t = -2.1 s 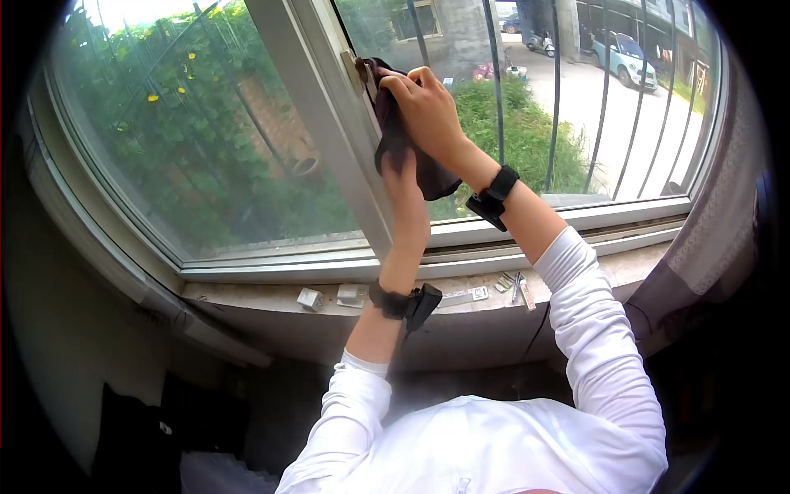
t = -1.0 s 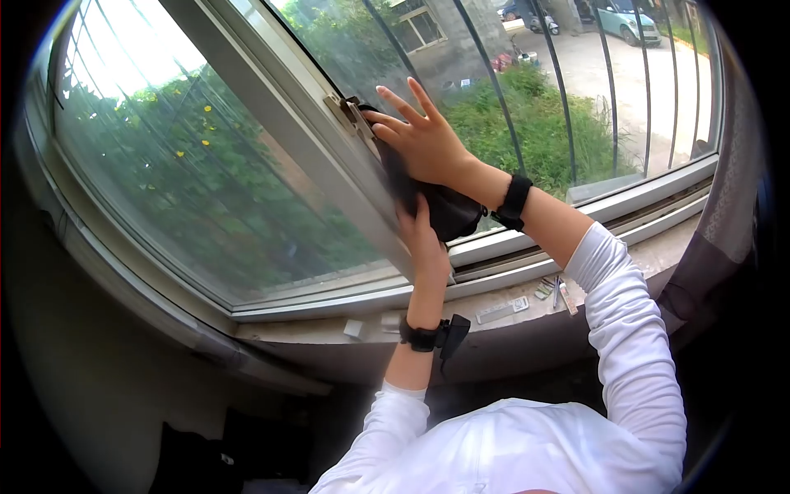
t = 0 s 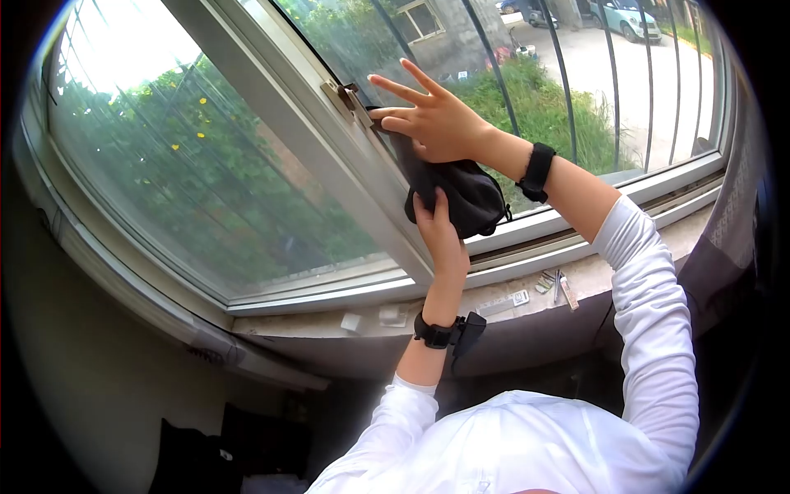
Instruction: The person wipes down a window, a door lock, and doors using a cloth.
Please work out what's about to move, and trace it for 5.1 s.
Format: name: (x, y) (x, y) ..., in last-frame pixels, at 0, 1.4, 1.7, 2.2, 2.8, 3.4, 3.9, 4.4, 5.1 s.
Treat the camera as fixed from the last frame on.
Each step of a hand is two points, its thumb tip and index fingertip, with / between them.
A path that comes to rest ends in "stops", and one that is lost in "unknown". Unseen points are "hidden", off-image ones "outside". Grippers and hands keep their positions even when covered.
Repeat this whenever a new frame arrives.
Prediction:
black and purple cloth: (442, 182) (487, 182) (449, 233) (555, 158) (455, 141) (493, 97) (400, 118) (424, 139) (369, 119)
left hand: (436, 187)/(428, 176) (491, 191)/(485, 180) (453, 234)/(451, 230) (555, 166)/(551, 157) (469, 159)/(448, 147) (517, 133)/(493, 121) (452, 115)/(410, 114) (468, 138)/(441, 134) (409, 117)/(376, 114)
right hand: (414, 129)/(397, 124) (491, 130)/(484, 116) (432, 188)/(428, 184) (562, 108)/(559, 92) (457, 96)/(451, 85) (502, 64)/(497, 44) (378, 69)/(360, 61) (395, 109)/(385, 103) (344, 64)/(312, 50)

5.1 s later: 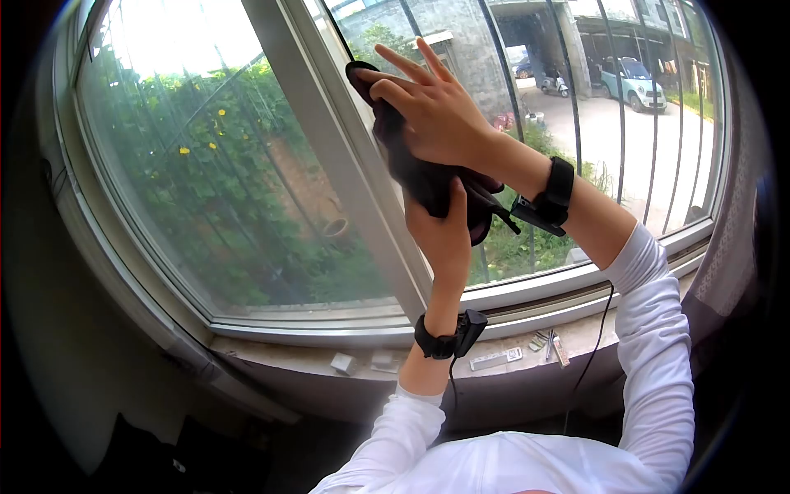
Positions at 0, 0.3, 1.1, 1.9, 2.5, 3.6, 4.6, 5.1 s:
black and purple cloth: (420, 170) (412, 200) (406, 230) (397, 188) (385, 185) (388, 86) hidden hidden
left hand: (457, 176)/(425, 167) (444, 197)/(417, 192) (439, 246)/(407, 237) (420, 210)/(388, 194) (403, 206)/(379, 192) (398, 112)/(373, 92) unknown
right hand: (406, 114)/(381, 93) (380, 147)/(363, 131) (413, 175)/(396, 142) (389, 139)/(385, 117) (374, 132)/(374, 107) (389, 34)/(382, 5) unknown

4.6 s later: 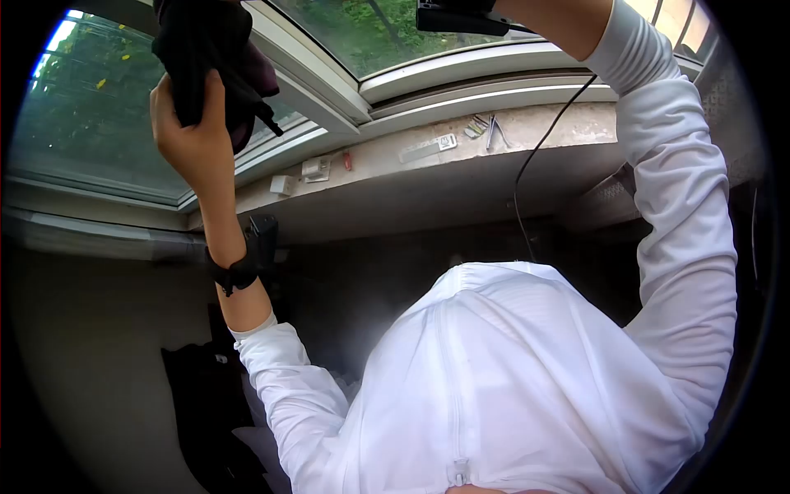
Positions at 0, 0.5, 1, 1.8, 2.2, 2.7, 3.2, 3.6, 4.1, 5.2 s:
black and purple cloth: hidden hidden (323, 121) (382, 171) (350, 165) (374, 153) (366, 159) (394, 162) (542, 231) (729, 374)

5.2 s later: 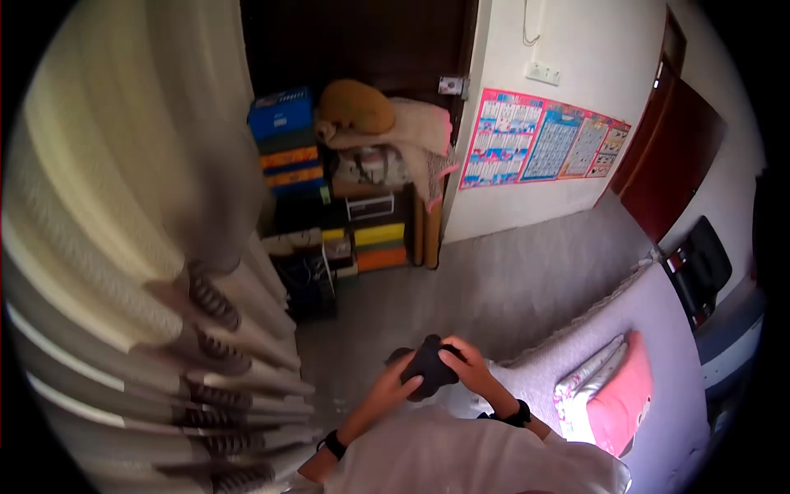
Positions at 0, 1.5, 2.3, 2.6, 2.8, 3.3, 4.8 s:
black and purple cloth: (427, 366) (421, 103) (367, 79) (341, 76) (317, 83) (300, 76) (431, 81)
left hand: (422, 377)/(421, 353) (417, 114)/(419, 116) (366, 75)/(369, 74) (339, 70)/(344, 68) (319, 77)/(322, 73) (304, 74)/(308, 72) (425, 77)/(432, 78)
right hand: (438, 356)/(437, 346) (420, 103)/(430, 84) (359, 76)/(348, 67) (335, 77)/(322, 74) (312, 84)/(299, 79) (291, 72)/(280, 69) (422, 76)/(417, 72)

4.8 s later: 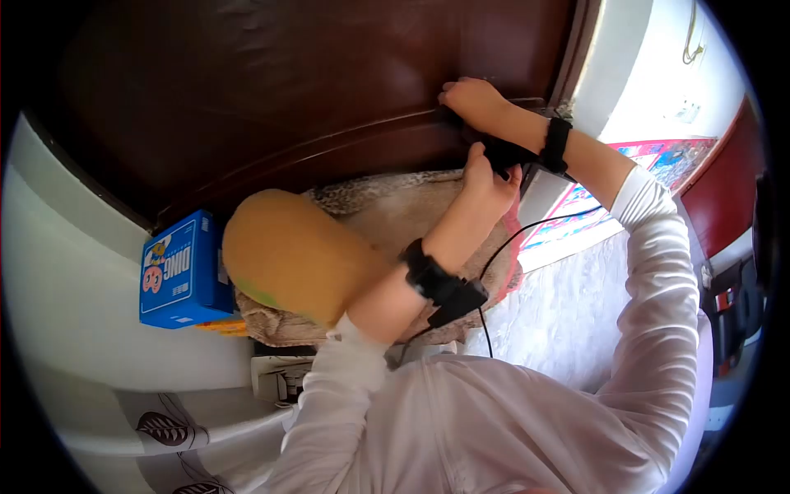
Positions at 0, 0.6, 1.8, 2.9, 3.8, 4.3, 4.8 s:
black and purple cloth: (490, 142) (542, 128) (586, 285) (628, 301) (598, 253) (445, 163) (428, 157)
left hand: (478, 140)/(494, 140) (536, 151)/(539, 155) (556, 281)/(550, 280) (603, 267)/(596, 264) (590, 255)/(588, 247) (437, 185)/(437, 181) (433, 185)/(426, 186)
right hand: (466, 116)/(451, 105) (546, 95)/(539, 70) (606, 271)/(617, 245) (651, 313)/(648, 312) (611, 246)/(607, 234) (443, 170)/(456, 150) (432, 166)/(439, 152)

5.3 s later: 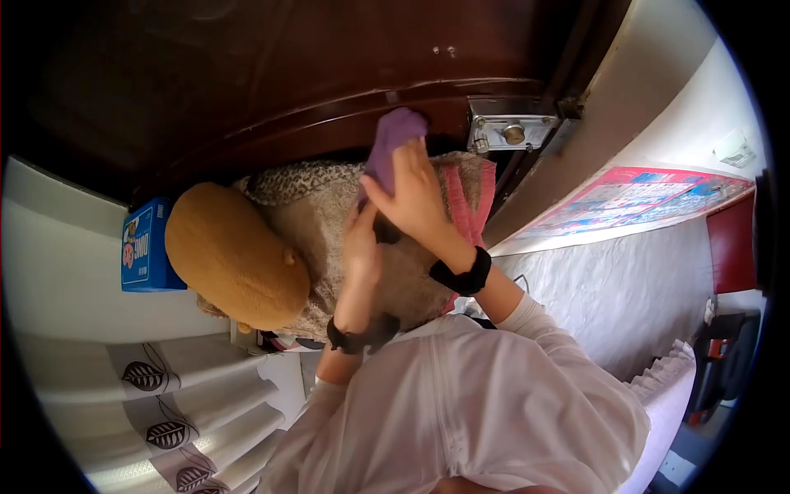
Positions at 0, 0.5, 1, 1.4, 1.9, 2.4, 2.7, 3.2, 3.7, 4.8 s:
black and purple cloth: (389, 154) (424, 162) (319, 171) (430, 159) (477, 190) (472, 173) (474, 172) (476, 174) (479, 173) (458, 181)
left hand: (371, 196)/(372, 184) (397, 190)/(399, 179) (332, 212)/(341, 196) (410, 198)/(411, 182) (457, 227)/(458, 209) (460, 218)/(461, 200) (460, 220)/(456, 198) (477, 216)/(475, 201) (472, 216)/(469, 200) (443, 220)/(441, 208)
right hand: (371, 174)/(398, 155) (400, 168)/(420, 157) (323, 197)/(323, 165) (413, 178)/(433, 161) (468, 211)/(487, 188) (471, 195)/(489, 170) (473, 195)/(489, 169) (489, 199)/(495, 165) (484, 198)/(493, 166) (456, 204)/(464, 180)

